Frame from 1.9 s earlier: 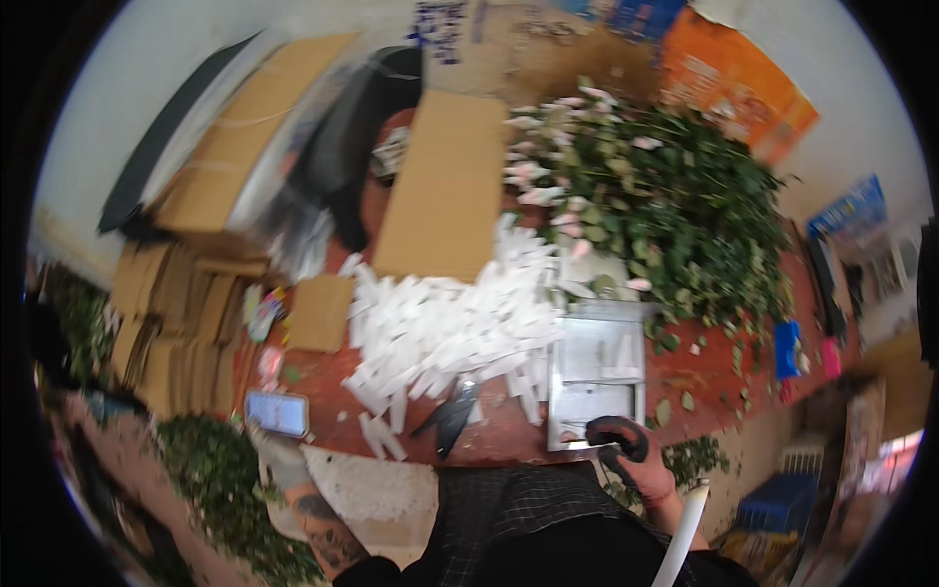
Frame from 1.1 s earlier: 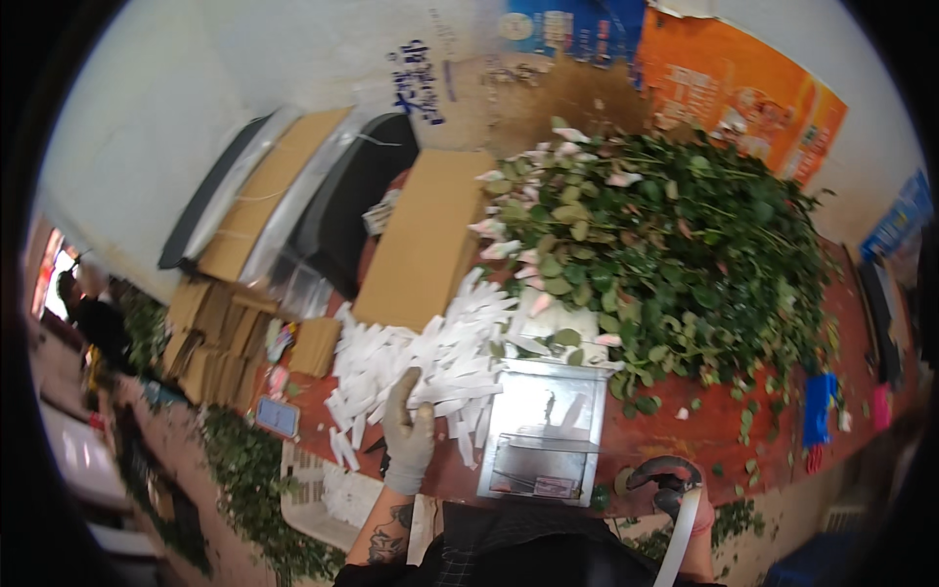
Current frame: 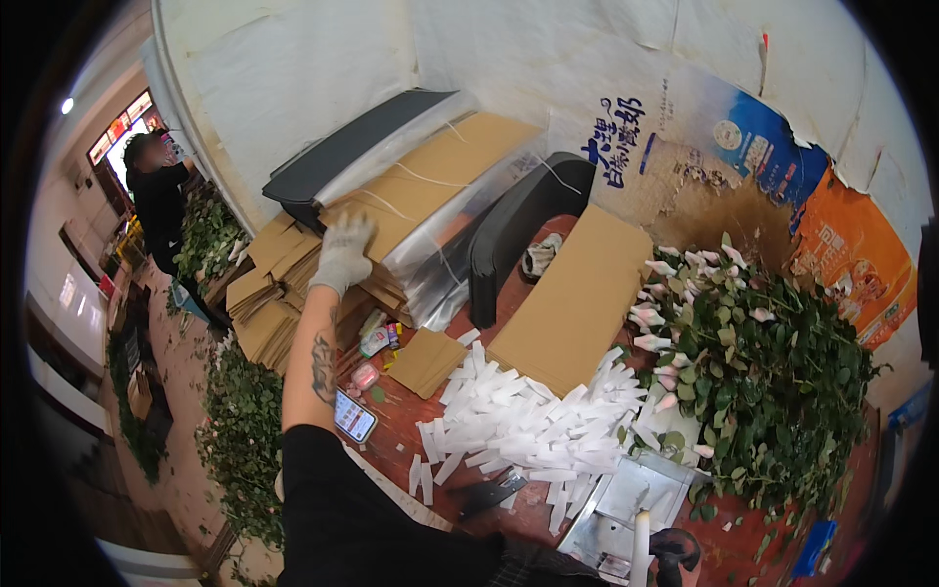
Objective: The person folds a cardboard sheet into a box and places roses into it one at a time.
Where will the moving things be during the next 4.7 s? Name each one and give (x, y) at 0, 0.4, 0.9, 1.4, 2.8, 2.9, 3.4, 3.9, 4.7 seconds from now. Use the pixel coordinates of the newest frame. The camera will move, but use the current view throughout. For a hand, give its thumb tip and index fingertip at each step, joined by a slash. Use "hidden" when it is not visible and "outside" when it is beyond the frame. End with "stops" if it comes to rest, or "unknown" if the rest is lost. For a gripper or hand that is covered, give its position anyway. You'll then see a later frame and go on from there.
large corrugated cardboard sheet: (428, 173) (424, 181) (437, 210) (597, 462) (691, 465) (690, 470) (650, 522) (666, 517) (646, 505)
small cardboard piece: (427, 361) (427, 361) (427, 361) (427, 361) (427, 361) (427, 361) (427, 361) (435, 358) (677, 531)
left hand: (363, 241)/(368, 208) (364, 260)/(367, 235) (368, 277)/(367, 259) outside (642, 531)/(638, 528) (647, 538)/(643, 535) (560, 437)/(555, 425) (423, 361)/(403, 329) (600, 488)/(620, 485)
right hand: (666, 554)/(661, 544) (646, 537)/(640, 526) (651, 561)/(644, 537) (774, 571)/(810, 533) (723, 508)/(703, 479) (686, 513)/(667, 496) (617, 527)/(610, 505) (629, 528)/(622, 505) (698, 527)/(686, 525)

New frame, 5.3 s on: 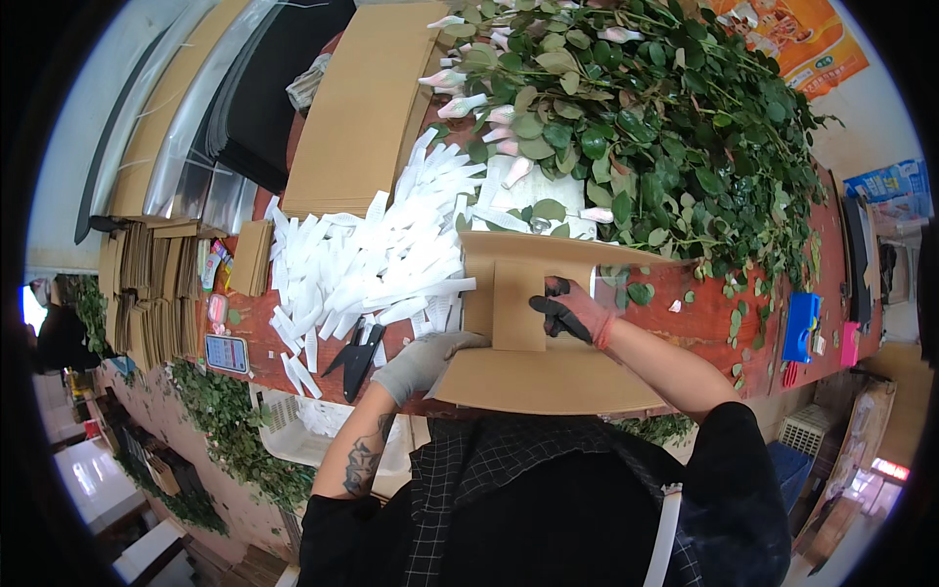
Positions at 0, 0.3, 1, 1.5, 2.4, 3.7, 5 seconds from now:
large corrugated cardboard sheet: (546, 320) (541, 315) (539, 311) (530, 310) (523, 316) stops
small cardboard piece: (519, 305) (512, 301) (505, 289) (499, 299) (498, 308) stops
left hand: (475, 370)/(485, 342) (462, 358)/(472, 339) (495, 334)/(487, 317) (465, 312)/(463, 305) (322, 321)/(327, 303) (234, 236)/(220, 238) (270, 429)/(301, 406)
right hand: (534, 301)/(527, 293) (523, 296)/(524, 288) (516, 293)/(535, 283) (516, 335)/(494, 301) (669, 396)/(666, 378) (549, 457)/(547, 443) (493, 461)/(488, 446)

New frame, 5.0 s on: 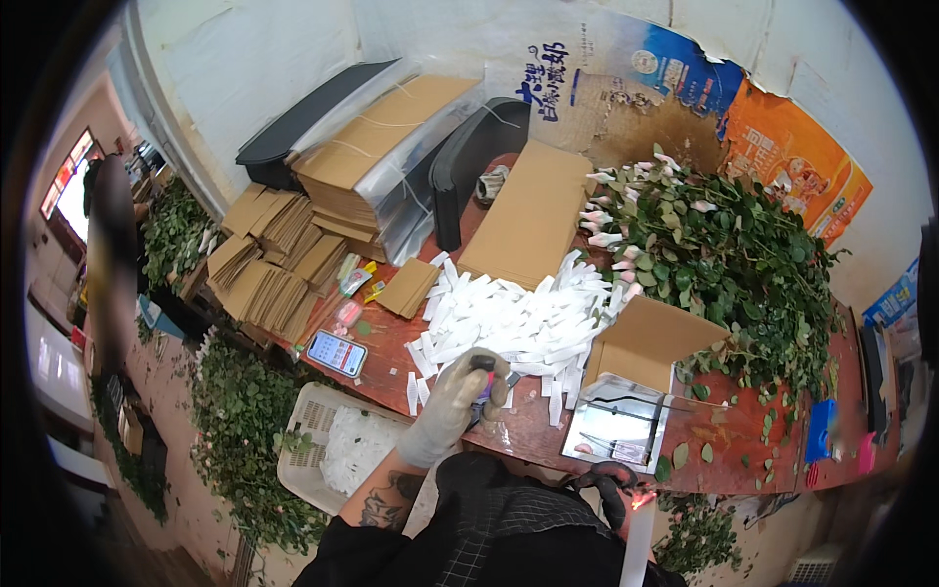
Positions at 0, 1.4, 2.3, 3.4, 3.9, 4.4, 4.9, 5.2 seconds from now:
bunch of roses with netted buds: hidden hidden (663, 242) (906, 211) (708, 215) (803, 178) (913, 288) (910, 299)
single long-stemmed rose: hidden hidden hidden hidden hidden hidden (687, 195) (687, 125)
left hand: (483, 372)/(502, 372) (422, 505)/(696, 375) (527, 364)/(525, 351) (633, 202)/(643, 205) (650, 201)/(657, 200) (698, 182)/(699, 169) (640, 195)/(633, 185) (661, 124)/(653, 119)
right hand: (602, 481)/(596, 472) (617, 514)/(616, 482) (653, 254)/(645, 227) (900, 202)/(901, 200) (729, 210)/(722, 185) (802, 196)/(800, 181) unknown

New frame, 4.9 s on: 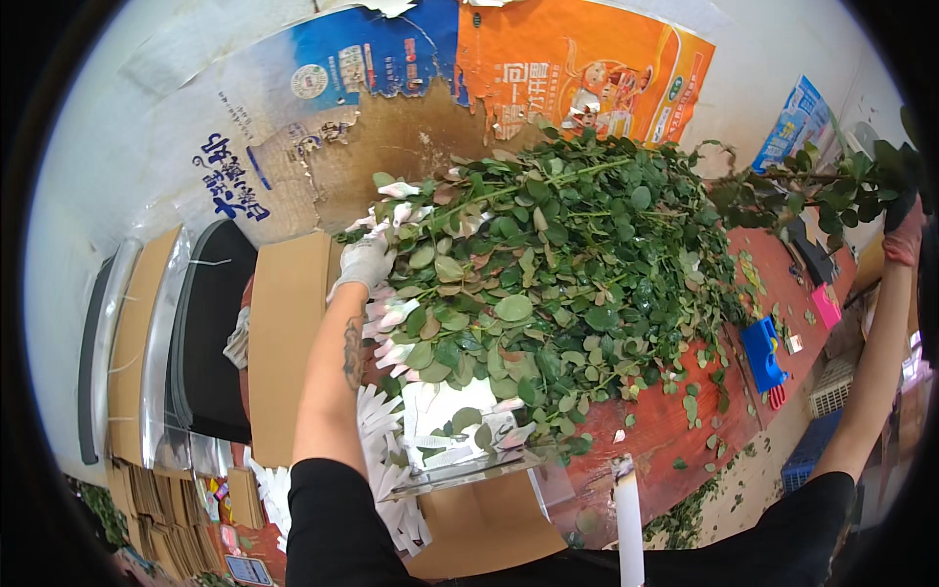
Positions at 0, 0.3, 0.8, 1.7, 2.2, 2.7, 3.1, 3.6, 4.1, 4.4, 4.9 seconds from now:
bunch of roses with netted buds: (851, 183) (848, 195) (823, 235) (655, 260) (684, 132) (859, 204) (904, 203) (875, 203) (898, 267) (891, 298) hidden
single long-stemmed rose: (455, 208) (388, 138) (478, 174) hidden hidden hidden hidden hidden hidden hidden hidden
single long-stemmed rose: hidden hidden hidden hidden hidden hidden hidden (561, 232) (583, 221) (548, 199) (511, 196)
left hand: (392, 252)/(381, 240) (343, 170)/(335, 165) (406, 153)/(403, 140) (424, 275)/(429, 272) (384, 206)/(413, 203) (384, 294)/(393, 285) (415, 334)/(409, 278) (512, 289)/(509, 221) (523, 231)/(521, 218) (464, 199)/(462, 190) (441, 192)/(435, 185)
right hand: (893, 164)/(892, 149) (863, 186)/(866, 173) (814, 230)/(818, 211) (662, 260)/(644, 231) (704, 149)/(700, 139) (891, 213)/(884, 207) unknown

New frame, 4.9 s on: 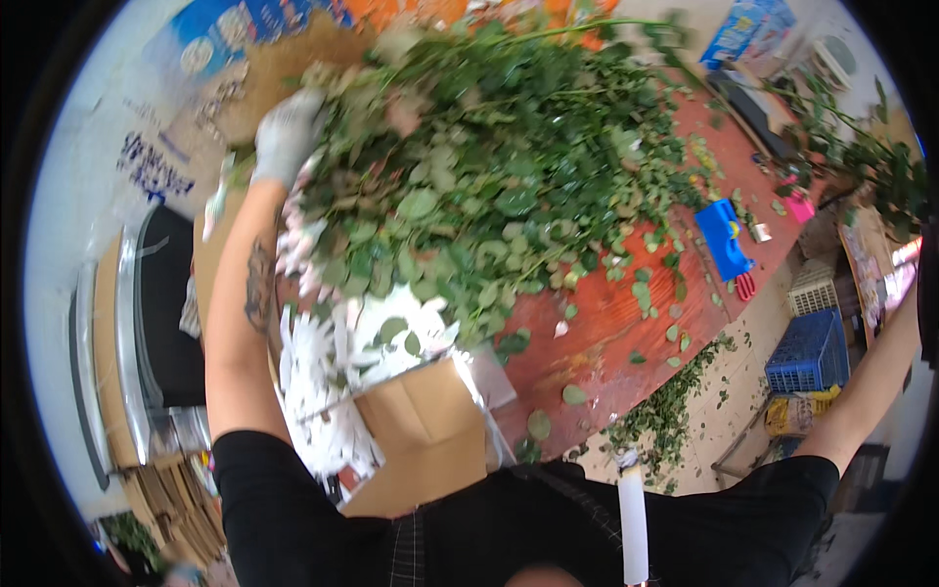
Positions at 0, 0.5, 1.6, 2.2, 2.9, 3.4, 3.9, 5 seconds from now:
bunch of roses with netted buds: hidden hidden (733, 135) outside (459, 29) (793, 31) outside (357, 153)
single long-stemmed rose: (396, 95) (433, 169) (428, 230) stops
left hand: (326, 111)/(320, 106) (380, 207)/(380, 176) (386, 301)/(390, 282) (335, 162)/(336, 158) (356, 157)/(336, 138) (383, 178)/(398, 167) (392, 197)/(393, 169) (289, 194)/(300, 168)

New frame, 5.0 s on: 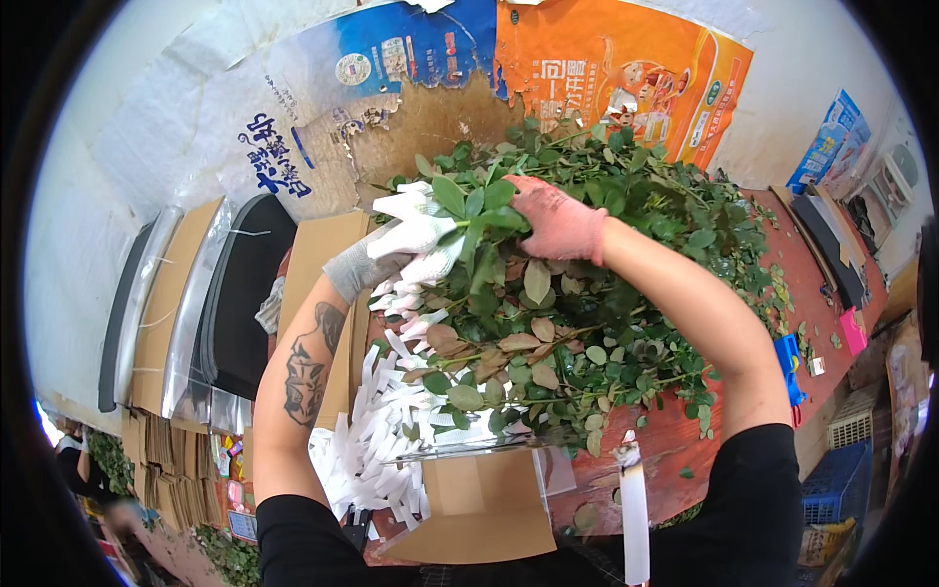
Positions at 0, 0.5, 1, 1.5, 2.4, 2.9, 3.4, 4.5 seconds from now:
bunch of roses with netted buds: (499, 235) (875, 138) (874, 300) (521, 467) (500, 489) (492, 478) (512, 481) (509, 487)
left hand: (429, 253)/(443, 231) (351, 261)/(346, 203) (365, 455)/(370, 428) (375, 521)/(383, 499) (441, 493)/(437, 476) (427, 497)/(429, 481) (455, 495)/(448, 478) (453, 490)/(454, 481)
right hand: (529, 230)/(508, 192) (863, 107)/(863, 83) (836, 324)/(838, 270) (533, 486)/(523, 451) (511, 506)/(492, 481) (507, 485)/(489, 464) (550, 476)/(527, 453) (488, 468)/(456, 469)

